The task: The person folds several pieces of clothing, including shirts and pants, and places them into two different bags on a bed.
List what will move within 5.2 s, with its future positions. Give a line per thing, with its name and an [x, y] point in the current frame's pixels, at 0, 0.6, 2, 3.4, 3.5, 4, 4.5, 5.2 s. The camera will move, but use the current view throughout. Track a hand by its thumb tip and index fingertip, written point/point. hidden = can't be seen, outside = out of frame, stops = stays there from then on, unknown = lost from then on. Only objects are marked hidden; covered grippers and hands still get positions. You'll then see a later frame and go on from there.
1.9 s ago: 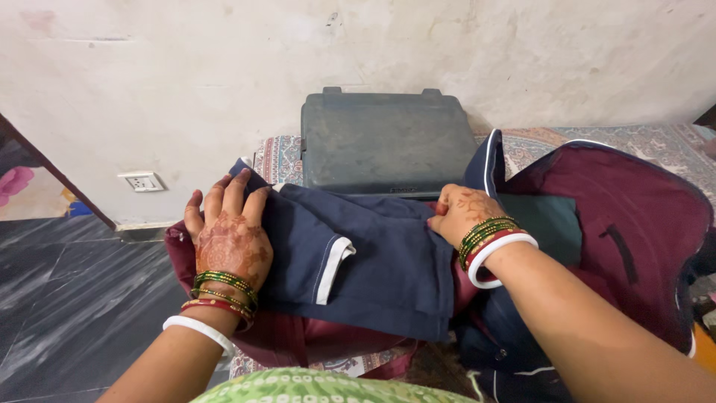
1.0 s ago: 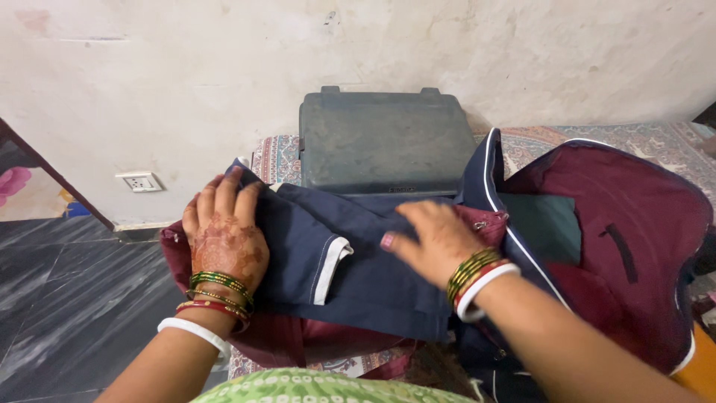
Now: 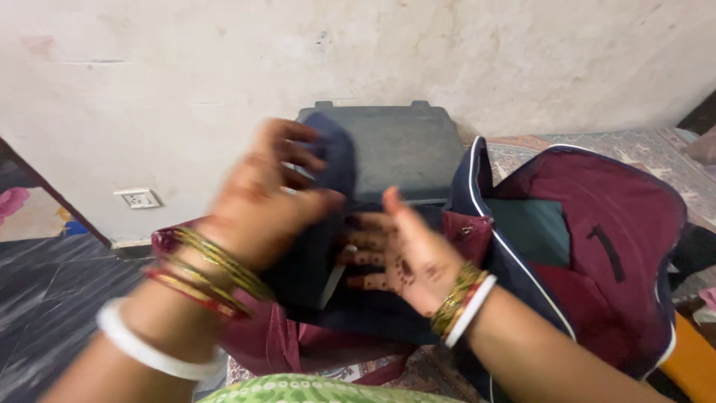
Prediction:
navy shirt with white trim: [330, 241] [395, 253] [570, 246] outside [698, 281] [686, 311] [695, 312] [688, 322]
maroon garment with white trim: [576, 302] [576, 302] [576, 302] [576, 302] [576, 302] [576, 302] [576, 302] [505, 293]
left hand: [329, 207]/[301, 142] [384, 232]/[365, 192] [502, 159]/[508, 140] [544, 243]/[520, 227] [544, 243]/[519, 228] [548, 246]/[517, 232] [539, 253]/[514, 238] [461, 272]/[437, 241]
right hand: [382, 204]/[349, 229] [424, 263]/[441, 240] [630, 237]/[586, 242] outside outside [639, 332]/[654, 313] [677, 324]/[682, 300] [618, 310]/[632, 292]

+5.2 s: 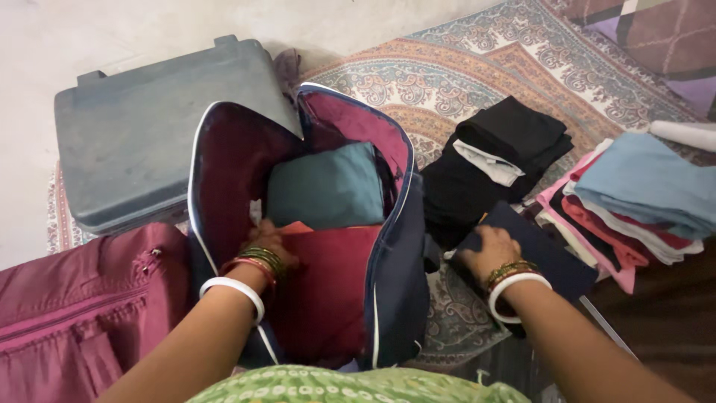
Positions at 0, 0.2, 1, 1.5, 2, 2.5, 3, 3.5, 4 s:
navy shirt with white trim: [528, 255] [526, 271] stops
maroon garment with white trim: [322, 285] [325, 285] [289, 329] [10, 350] outside outside outside outside outside
left hand: [297, 259]/[271, 228] [299, 262]/[260, 235] [282, 266]/[307, 230] outside outside outside outside [66, 354]/[16, 286] outside
right hand: [464, 256]/[482, 229] [446, 227]/[463, 205] [337, 274]/[310, 201] [276, 324]/[298, 259] [91, 241]/[68, 211] [49, 286]/[54, 239] [116, 291]/[106, 241] [103, 354]/[96, 318] [113, 330]/[121, 317]

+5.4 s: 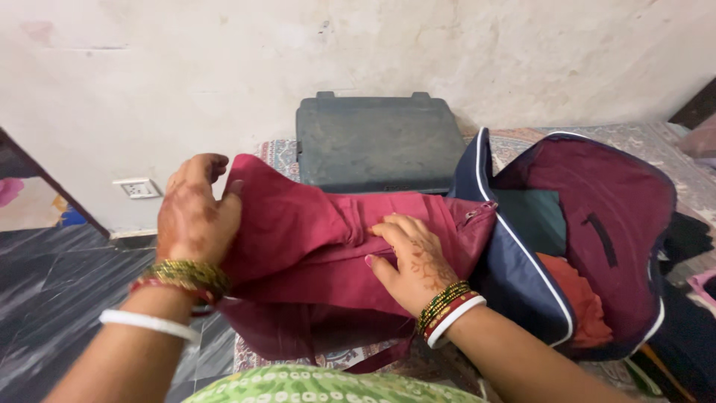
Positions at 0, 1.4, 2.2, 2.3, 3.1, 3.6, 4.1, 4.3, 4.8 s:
maroon garment with white trim: [336, 244] [322, 231] [390, 246] [393, 248] [380, 242] [558, 236] outside [669, 358] [671, 316]
left hand: [239, 184]/[225, 163] [232, 200]/[249, 169] [352, 186]/[344, 147] [347, 199]/[319, 167] [351, 205]/[356, 203] [456, 176]/[472, 179] [550, 218]/[537, 207] [565, 229]/[534, 200] [550, 218]/[526, 204]
right hand: [372, 263]/[373, 229] [337, 288]/[343, 265] [428, 246]/[430, 237] [431, 253]/[434, 247] [433, 232]/[417, 220] [653, 227]/[601, 220] outside outside outside

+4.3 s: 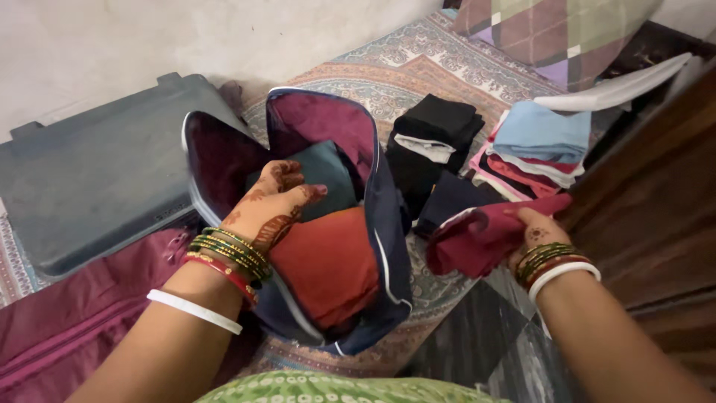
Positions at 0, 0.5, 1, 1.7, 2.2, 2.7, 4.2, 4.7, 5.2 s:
maroon garment with white trim: [487, 235] [480, 199] [460, 181] [479, 204] [487, 198] stops
coral garment: [327, 263] [327, 263] [327, 263] [327, 263] [317, 258] [325, 262] outside outside outside
left hand: [320, 193]/[298, 166] [329, 173]/[313, 163] [329, 181]/[315, 172] [294, 239]/[273, 219] [280, 275]/[277, 264] [287, 270]/[288, 264] [16, 293]/[13, 267] outside outside
right hand: [519, 206]/[513, 202] [502, 179]/[505, 164] [486, 190]/[469, 169] [454, 240]/[451, 203] [418, 176]/[426, 151] [410, 193]/[417, 171] [233, 249]/[251, 228] [187, 268]/[202, 239] [206, 243]/[224, 232]

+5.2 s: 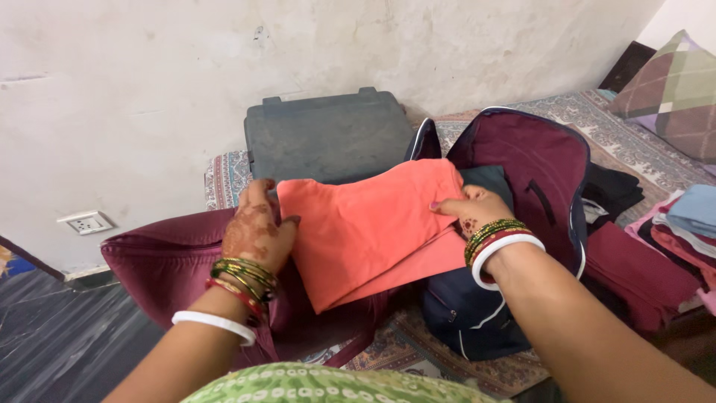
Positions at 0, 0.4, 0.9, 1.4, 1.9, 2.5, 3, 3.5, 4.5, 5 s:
coral garment: [369, 229] [371, 216] [326, 225] [273, 229] [226, 242] [301, 250] [307, 245] [314, 243] [319, 231] [376, 237]
left hand: [295, 218]/[269, 181] [382, 238]/[327, 151] [196, 158]/[210, 157] outside/[17, 189] outside/[0, 184] [279, 263]/[300, 212] [323, 313]/[305, 227] [228, 233]/[198, 220] [285, 201]/[254, 141] [353, 234]/[349, 199]
right hand: [431, 206]/[441, 203] [348, 204]/[344, 191] [352, 198]/[344, 186] [329, 259]/[327, 225] [317, 282]/[314, 235] [327, 267]/[324, 234] [348, 254]/[337, 242] [336, 275]/[328, 258] [328, 215]/[312, 232] [401, 238]/[389, 216]

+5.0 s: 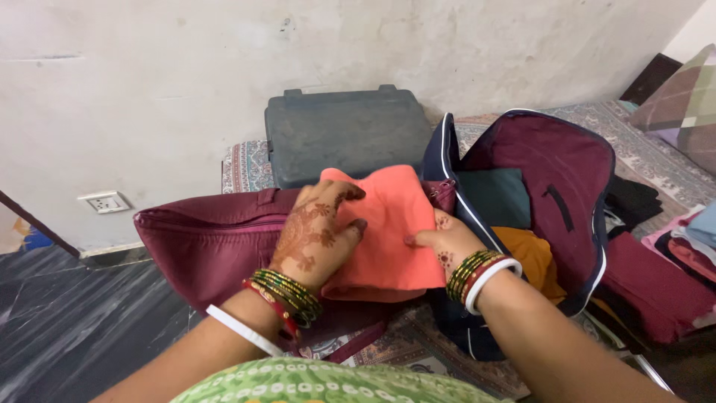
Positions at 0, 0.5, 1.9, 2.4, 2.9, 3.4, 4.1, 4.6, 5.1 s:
coral garment: [383, 233] [376, 235] [354, 235] [354, 240] [462, 204] outside outside [663, 265] [655, 269]
left hand: [360, 229]/[358, 193] [348, 227]/[302, 185] [375, 282]/[352, 204] [362, 253]/[335, 192] [377, 184]/[357, 152] [554, 186]/[544, 153] [570, 173]/[553, 155] [558, 178]/[539, 159] [497, 226]/[469, 210]
right hand: [408, 236]/[396, 213] [407, 243]/[412, 223] [391, 230]/[396, 197] [386, 221]/[376, 222] [480, 172]/[453, 178] outside outside [651, 290]/[628, 270] [626, 312]/[618, 280]

